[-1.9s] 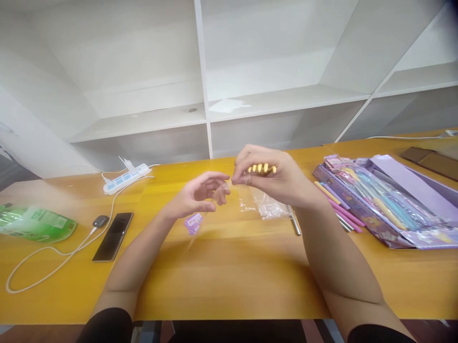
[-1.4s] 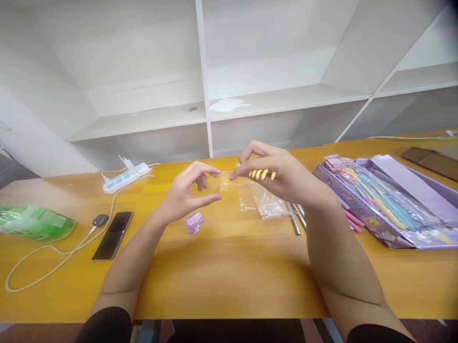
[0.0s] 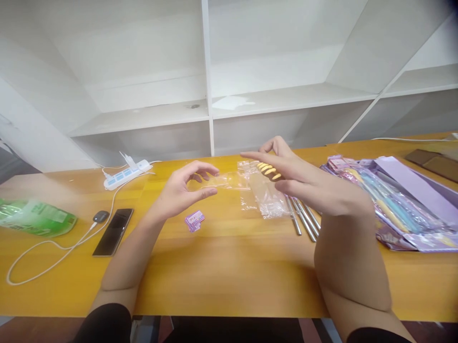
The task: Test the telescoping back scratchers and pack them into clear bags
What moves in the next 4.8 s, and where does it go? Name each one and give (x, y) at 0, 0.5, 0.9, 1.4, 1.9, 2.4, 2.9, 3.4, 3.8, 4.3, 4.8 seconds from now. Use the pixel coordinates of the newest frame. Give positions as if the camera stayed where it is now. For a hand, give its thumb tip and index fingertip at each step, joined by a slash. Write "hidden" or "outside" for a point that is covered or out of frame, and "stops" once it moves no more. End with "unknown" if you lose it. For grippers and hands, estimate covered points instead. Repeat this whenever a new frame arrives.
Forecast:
yellow telescoping back scratcher: (272, 172) (258, 166) (253, 169) (248, 170) (244, 178) (266, 181) (265, 170) (251, 174) (235, 177) (241, 189) (240, 191)
clear plastic bag: (210, 181) (209, 179) (210, 180) (214, 179) (215, 183) (218, 190) (214, 179) (214, 180) (214, 182) (222, 220) (227, 217)
left hand: (218, 190)/(217, 175) (222, 186)/(222, 170) (224, 185)/(222, 176) (228, 190)/(223, 175) (226, 190)/(230, 171) (235, 197)/(232, 182) (215, 181)/(210, 173) (218, 181)/(213, 178) (215, 181)/(207, 183) (232, 203)/(217, 204) (234, 200)/(217, 203)
right hand: (267, 180)/(238, 160) (254, 170)/(252, 160) (249, 172)/(266, 168) (244, 172)/(257, 170) (241, 181)/(253, 176) (235, 192)/(249, 189) (276, 172)/(285, 172) (260, 179)/(270, 173) (245, 180)/(261, 173) (257, 166)/(277, 136) (253, 177)/(268, 138)

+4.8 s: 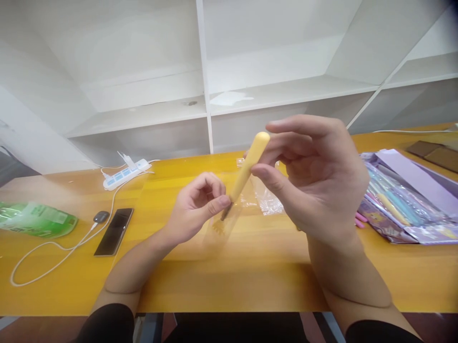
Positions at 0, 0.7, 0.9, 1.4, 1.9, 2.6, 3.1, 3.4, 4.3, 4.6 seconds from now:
yellow telescoping back scratcher: (237, 189) (231, 192) (226, 195) (220, 204) (215, 214) (231, 204) (222, 202) (219, 202) (209, 200) (210, 199)
clear plastic bag: (225, 215) (223, 210) (221, 208) (220, 208) (217, 214) (228, 201) (221, 199) (219, 198) (209, 202) (209, 202)
left hand: (232, 198)/(214, 201) (217, 185)/(208, 195) (216, 186)/(209, 195) (215, 196)/(208, 198) (217, 203)/(213, 195) (222, 191)/(242, 190) (219, 184)/(239, 186) (218, 182)/(236, 186) (211, 179)/(226, 183) (210, 181)/(226, 180)
right hand: (250, 173)/(264, 133) (235, 191)/(219, 157) (239, 186)/(227, 161) (239, 186)/(232, 166) (238, 185)/(228, 165) (256, 167)/(252, 164) (248, 164)/(234, 160) (243, 166)/(228, 164) (239, 179)/(232, 181) (238, 169)/(237, 165)

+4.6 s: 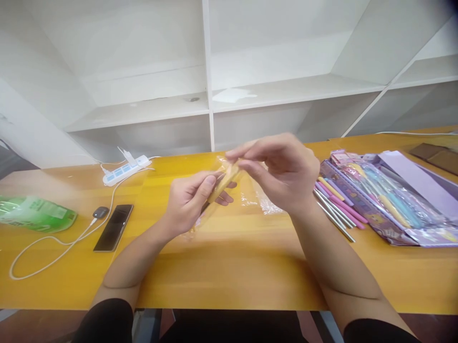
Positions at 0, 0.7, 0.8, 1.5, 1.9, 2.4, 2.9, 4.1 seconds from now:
yellow telescoping back scratcher: (212, 197) (214, 196) (214, 196) (215, 205) (213, 204) (211, 213) (212, 215) (183, 173)
clear plastic bag: (211, 200) (212, 201) (212, 201) (215, 205) (213, 205) (211, 217) (212, 219) (183, 176)
left hand: (212, 179)/(228, 178) (211, 176)/(227, 173) (211, 176)/(227, 173) (213, 181)/(226, 180) (213, 173)/(218, 176) (214, 173)/(210, 179) (213, 170)/(211, 178) (96, 122)/(138, 141)
right hand: (241, 167)/(242, 163) (226, 163)/(245, 156) (227, 163)/(246, 158) (218, 179)/(223, 169) (215, 186)/(221, 172) (214, 188)/(222, 174) (221, 183)/(220, 169) (234, 186)/(232, 181)

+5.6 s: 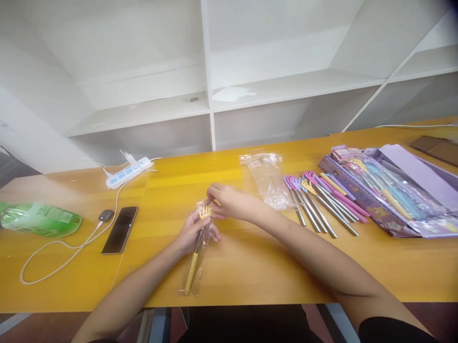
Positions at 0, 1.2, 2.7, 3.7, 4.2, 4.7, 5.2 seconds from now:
yellow telescoping back scratcher: (196, 251) (200, 256) (201, 255) (192, 263) (194, 274) (192, 279) (192, 279)
clear plastic bag: (197, 252) (200, 258) (202, 256) (195, 266) (197, 275) (196, 281) (196, 281)
left hand: (213, 217)/(215, 203) (221, 228)/(225, 226) (221, 234)/(228, 233) (221, 223)/(221, 222) (225, 232)/(231, 215) (227, 240)/(232, 217) (227, 239)/(232, 217)
right hand: (213, 203)/(212, 202) (224, 215)/(220, 211) (227, 213)/(228, 215) (228, 216)/(230, 211) (226, 198)/(225, 203) (201, 216)/(200, 209) (201, 210)/(204, 206)

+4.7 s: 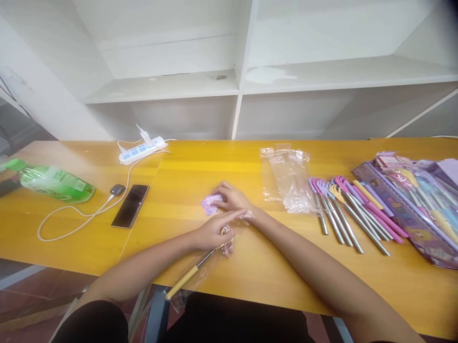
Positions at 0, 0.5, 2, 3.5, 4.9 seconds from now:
yellow telescoping back scratcher: (198, 265) (199, 265) (206, 261) (205, 262) (209, 253)
clear plastic bag: (202, 268) (202, 267) (209, 261) (207, 263) (211, 255)
small purple label card: (213, 201) (217, 199) (241, 206) (234, 214) (237, 211)
left hand: (239, 233)/(246, 210) (240, 232)/(246, 210) (219, 202)/(240, 198) (219, 203)/(238, 197) (238, 218)/(240, 215)
right hand: (212, 204)/(211, 197) (213, 199)/(216, 195) (244, 204)/(239, 199) (240, 211)/(234, 206) (242, 210)/(235, 205)

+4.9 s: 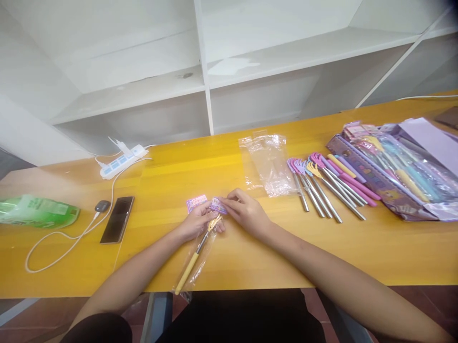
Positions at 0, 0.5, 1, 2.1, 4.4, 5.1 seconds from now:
small purple label card: (218, 207) (219, 206) (220, 206) (218, 204) (220, 206) (194, 189)
left hand: (220, 213)/(223, 210) (218, 207)/(221, 213) (218, 207)/(220, 213) (216, 205)/(218, 213) (219, 210)/(224, 210) (195, 193)/(197, 191)
right hand: (224, 204)/(217, 201) (225, 205)/(220, 204) (223, 207)/(224, 211) (229, 207)/(226, 204) unknown

